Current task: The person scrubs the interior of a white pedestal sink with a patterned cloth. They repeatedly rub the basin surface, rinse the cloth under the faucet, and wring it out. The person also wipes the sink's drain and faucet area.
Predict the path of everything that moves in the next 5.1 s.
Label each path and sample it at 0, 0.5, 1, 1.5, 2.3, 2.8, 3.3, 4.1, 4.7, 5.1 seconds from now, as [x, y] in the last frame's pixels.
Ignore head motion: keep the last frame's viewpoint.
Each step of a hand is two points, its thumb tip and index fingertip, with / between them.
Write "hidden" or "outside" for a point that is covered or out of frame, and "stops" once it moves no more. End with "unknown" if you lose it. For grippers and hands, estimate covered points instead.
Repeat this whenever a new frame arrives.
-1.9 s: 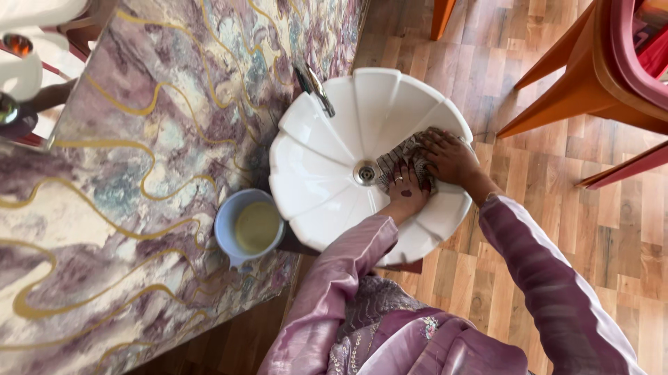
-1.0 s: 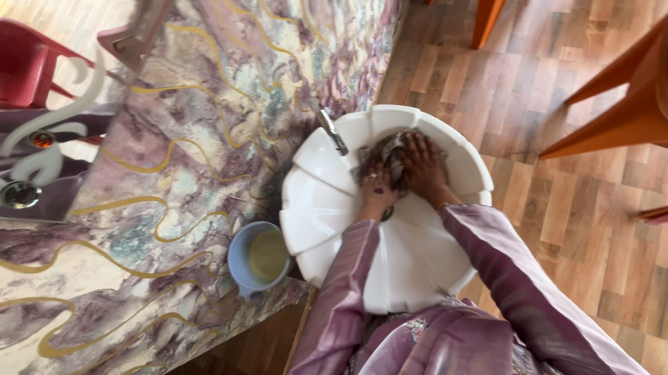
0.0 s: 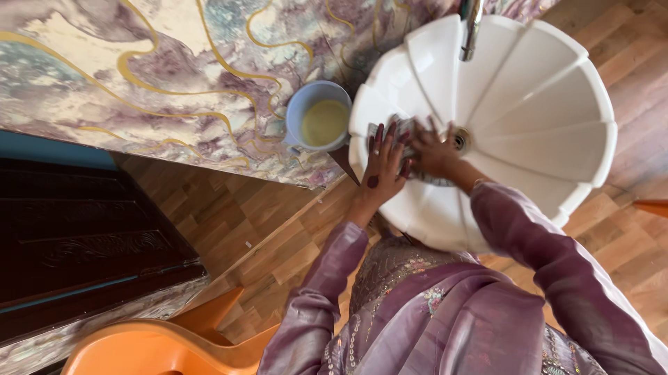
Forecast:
grey patterned cloth: [409, 151] [403, 102] [402, 63] [467, 90] [440, 190] [452, 185] [499, 121] [524, 215] [529, 82] [450, 157]
left hand: [406, 165]/[407, 131] [409, 159]/[409, 138] [406, 160]/[413, 143] [410, 155]/[411, 136] [427, 168]/[425, 146] [437, 154]/[436, 137] [457, 160]/[459, 144] [455, 157]/[448, 150] [476, 180]/[467, 174] [455, 172]/[453, 162]
right hand: [412, 162]/[412, 133] [403, 116]/[413, 79] [406, 77]/[398, 48] [442, 113]/[445, 75] [428, 192]/[434, 174] [447, 216]/[456, 200] [516, 132]/[525, 118] [536, 201]/[517, 205] [512, 136]/[509, 94] [449, 186]/[449, 159]

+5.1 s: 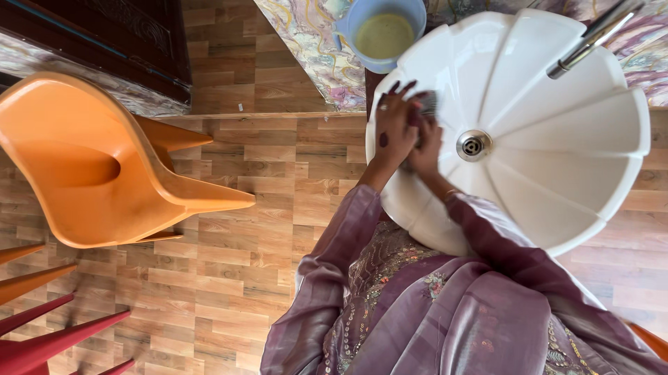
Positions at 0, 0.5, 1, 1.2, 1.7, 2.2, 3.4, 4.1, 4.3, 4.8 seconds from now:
grey patterned cloth: [424, 107] [510, 82] [546, 94] [455, 138] [432, 140] [466, 111] [435, 163] [453, 185] [439, 128] [493, 84]
left hand: [415, 108]/[420, 98] [412, 106]/[421, 89] [427, 107]/[428, 90] [431, 104]/[431, 88] [412, 147]/[417, 131] [402, 147]/[406, 135] [407, 145]/[410, 134] [422, 173]/[409, 164] [433, 172]/[417, 165] [422, 157]/[405, 149]
right hand: [407, 134]/[422, 109] [486, 117]/[501, 99] [503, 119]/[516, 96] [455, 153]/[459, 133] [440, 161]/[438, 137] [455, 133]/[464, 111] [440, 172]/[440, 161] [456, 191]/[436, 183] [454, 156]/[438, 146] [492, 115]/[480, 97]

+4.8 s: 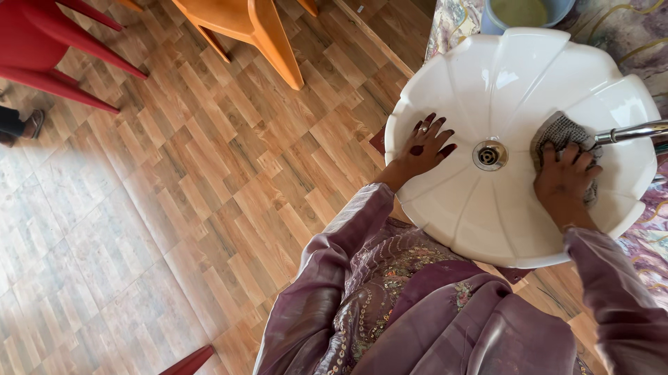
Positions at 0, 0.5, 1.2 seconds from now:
grey patterned cloth: [566, 148] [497, 99] [463, 71]
left hand: [456, 149]/[449, 133] [445, 161]/[447, 144] [449, 155]/[449, 139]
right hand: [537, 172]/[544, 150] [490, 137]/[491, 115] [461, 98]/[457, 69]

